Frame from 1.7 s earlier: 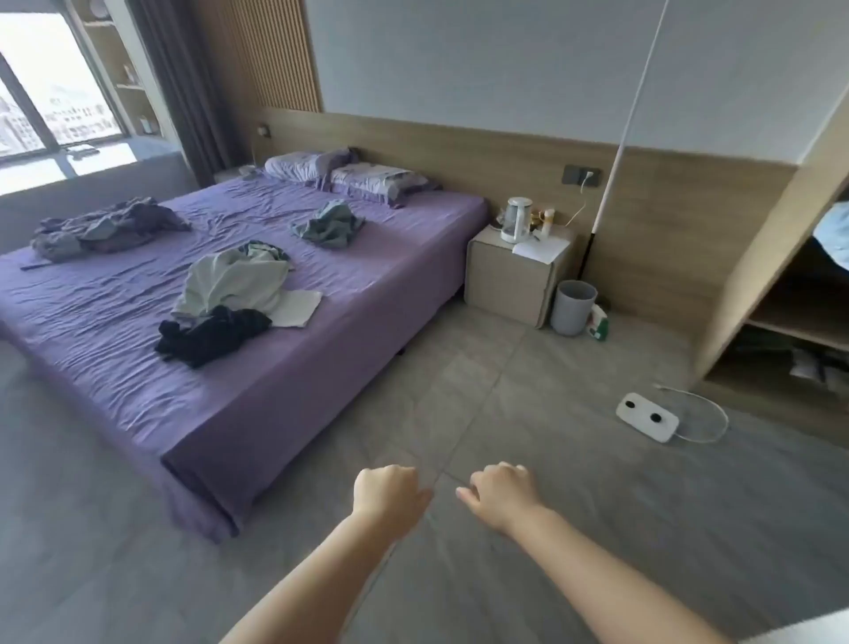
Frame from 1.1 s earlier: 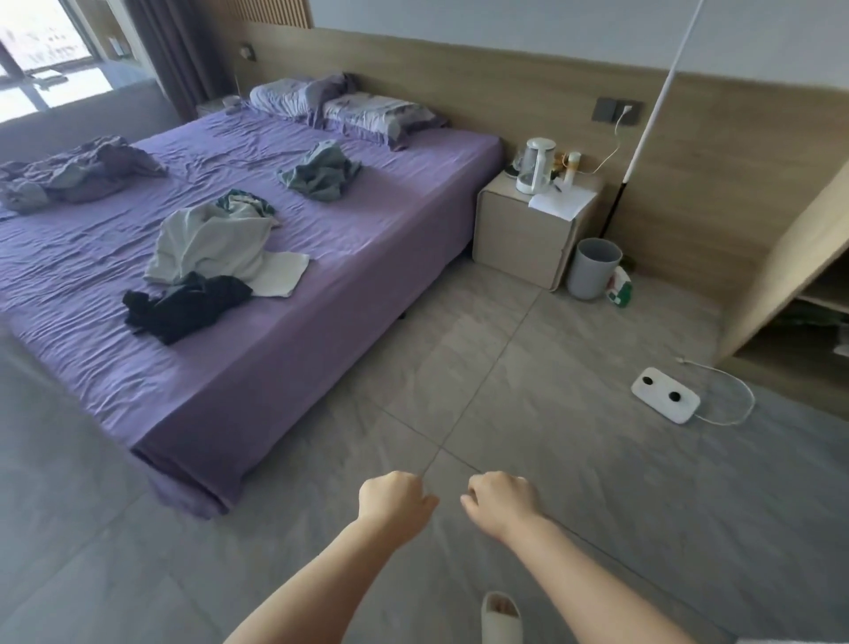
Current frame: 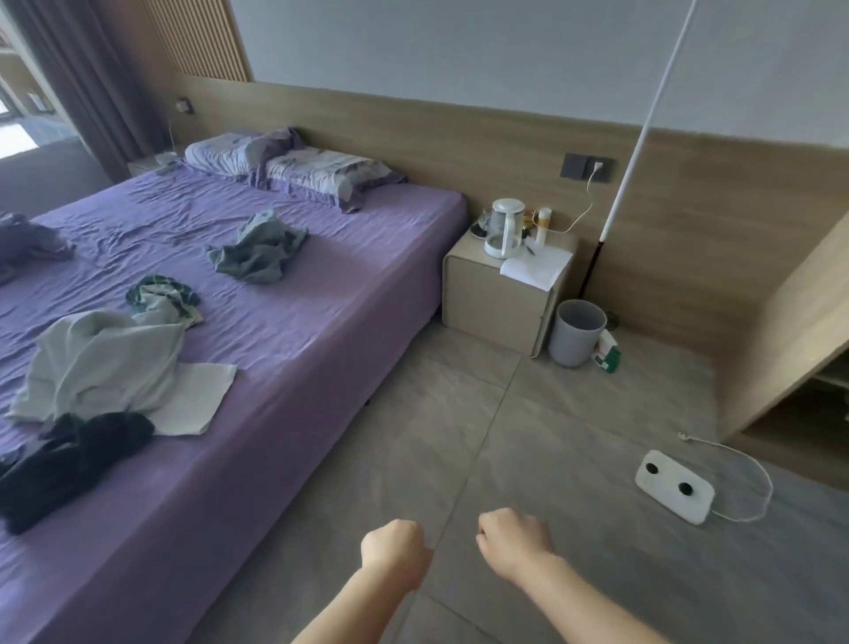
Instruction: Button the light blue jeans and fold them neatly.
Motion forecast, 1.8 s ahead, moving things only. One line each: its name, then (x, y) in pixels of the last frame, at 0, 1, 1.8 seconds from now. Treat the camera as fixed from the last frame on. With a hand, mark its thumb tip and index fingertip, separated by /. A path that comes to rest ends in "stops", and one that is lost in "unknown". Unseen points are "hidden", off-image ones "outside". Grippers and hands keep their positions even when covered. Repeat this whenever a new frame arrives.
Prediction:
left hand: (420, 546)/(412, 549) (408, 343)/(397, 362) (357, 281)/(349, 296)
right hand: (483, 527)/(487, 532) (427, 336)/(437, 342) (380, 271)/(391, 278)

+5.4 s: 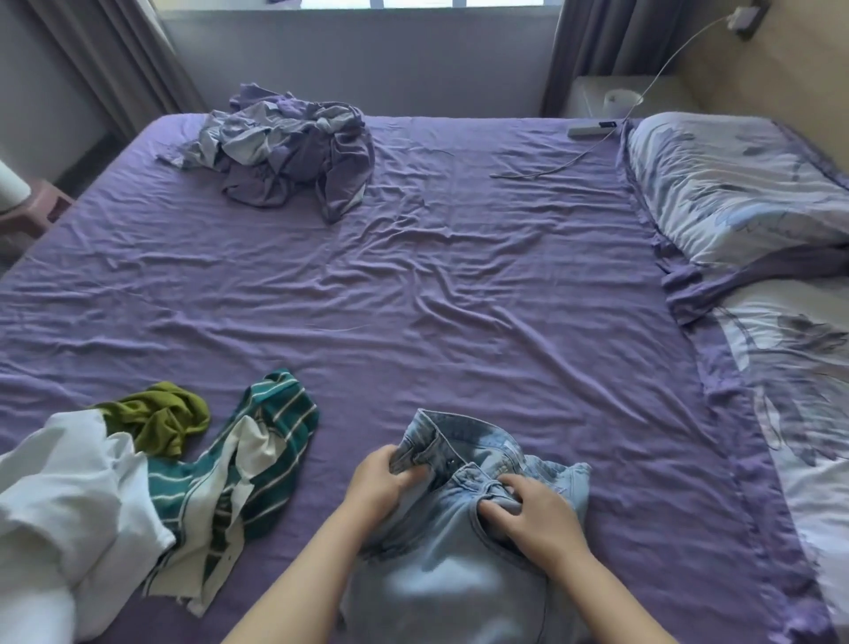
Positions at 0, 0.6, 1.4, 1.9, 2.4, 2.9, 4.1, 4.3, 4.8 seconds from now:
light blue jeans: (458, 544) outside outside outside outside outside outside outside outside
left hand: (427, 468)/(415, 458) outside outside outside outside outside outside outside outside
right hand: (481, 498)/(492, 471) outside outside outside outside outside outside outside outside/(467, 615)

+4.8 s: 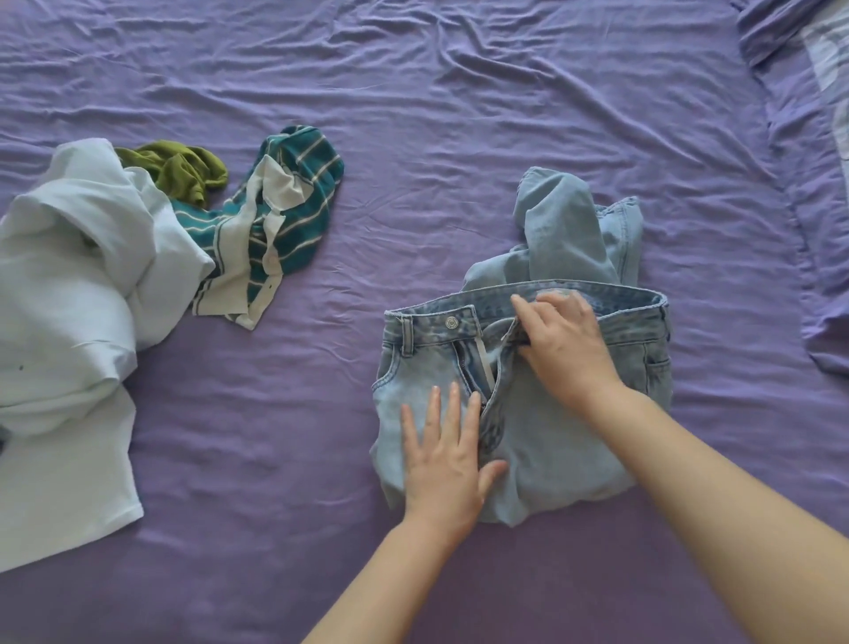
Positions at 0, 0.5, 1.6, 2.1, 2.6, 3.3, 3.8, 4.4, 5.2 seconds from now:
light blue jeans: (520, 398) (519, 400) (522, 379) (522, 376) (530, 372) (530, 371) (523, 382) (572, 388) hidden
left hand: (503, 474)/(470, 405) (490, 503)/(488, 432) (462, 400)/(462, 395) (466, 368)/(471, 371) (472, 322)/(472, 321) (472, 329)/(449, 299) (481, 324)/(449, 324) (545, 272)/(527, 310) unknown
right hand: (517, 345)/(514, 299) (483, 330)/(458, 325) (474, 446)/(484, 411) (472, 446)/(483, 412) (471, 445)/(480, 408) (481, 418)/(487, 354) (492, 321)/(492, 311) (554, 301)/(553, 292) unknown

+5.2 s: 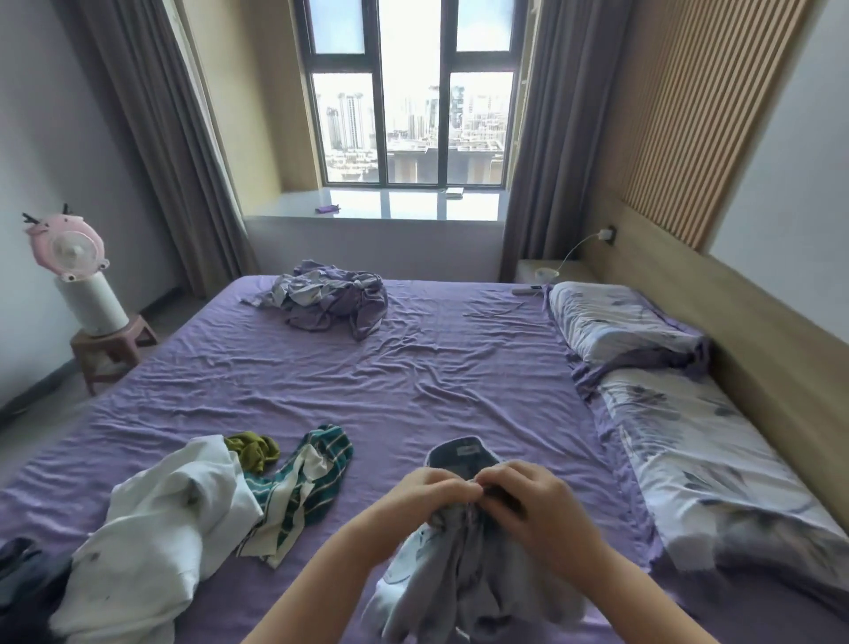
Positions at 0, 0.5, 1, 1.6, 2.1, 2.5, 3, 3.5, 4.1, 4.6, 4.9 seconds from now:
light blue jeans: (471, 558) (502, 562) (517, 554) (490, 542) (500, 536) (513, 512) (515, 472) (519, 313) (503, 331) (457, 334) (474, 345)
left hand: (484, 489)/(477, 500) (504, 492)/(492, 494) (511, 494)/(499, 487) (471, 495)/(459, 451) (412, 488)/(400, 489) (435, 408)/(406, 438) (423, 425)/(419, 410) (404, 134)/(384, 132) (384, 143)/(376, 150) (492, 138)/(478, 146) (475, 130)/(508, 159)
right hand: (479, 499)/(474, 484) (507, 475)/(503, 466) (514, 470)/(512, 465) (558, 496)/(570, 481) (567, 467)/(579, 455) (589, 437)/(604, 439) (602, 385)/(603, 375) (712, 117)/(729, 141) (688, 164)/(686, 157) (505, 213)/(471, 176) (483, 157)/(492, 161)

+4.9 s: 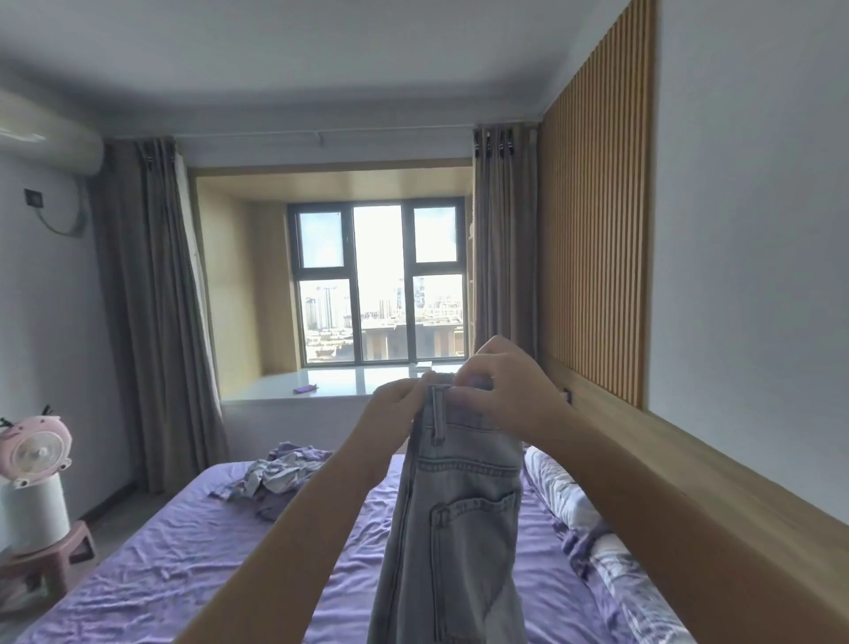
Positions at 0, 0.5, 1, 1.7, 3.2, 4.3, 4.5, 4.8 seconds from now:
light blue jeans: (451, 518) (467, 531) (440, 548) (419, 608) (426, 620) outside outside outside
left hand: (436, 372)/(458, 387) (451, 404)/(458, 405) (375, 387)/(375, 417) (421, 528)/(421, 484) (342, 514)/(315, 479) outside outside outside
right hand: (442, 390)/(448, 389) (509, 463)/(509, 388) (458, 494)/(467, 474) (444, 590)/(443, 550) (509, 593)/(502, 589) outside outside outside

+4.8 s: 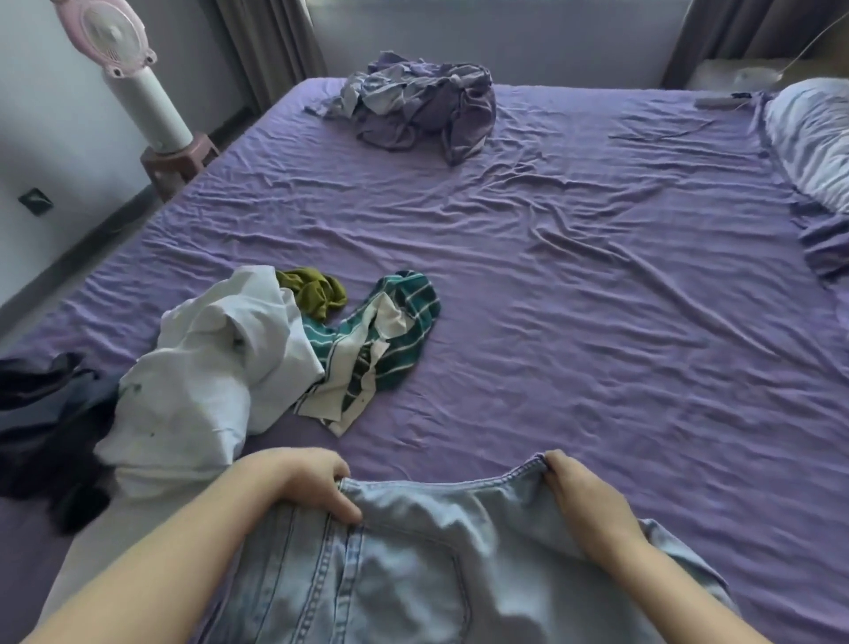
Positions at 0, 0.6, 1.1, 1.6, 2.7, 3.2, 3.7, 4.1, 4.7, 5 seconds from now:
light blue jeans: (464, 564) (477, 543) (519, 578) (518, 577) (605, 609) (584, 624) (490, 575) (494, 569) (503, 580) (503, 573)
left hand: (364, 517)/(343, 503) (422, 531)/(402, 487) (516, 544)/(494, 507) (611, 531)/(595, 485) outside/(765, 592) (627, 538)/(626, 527) (462, 540)/(457, 501) (413, 484)/(421, 478) outside outside/(676, 633)
right hand: (543, 467)/(539, 463) (504, 462)/(506, 449) (602, 492)/(604, 479) (634, 547)/(634, 530) (772, 564)/(761, 564) (747, 605)/(739, 586) (486, 642)/(481, 551) (457, 607)/(470, 537) outside outside/(681, 612)

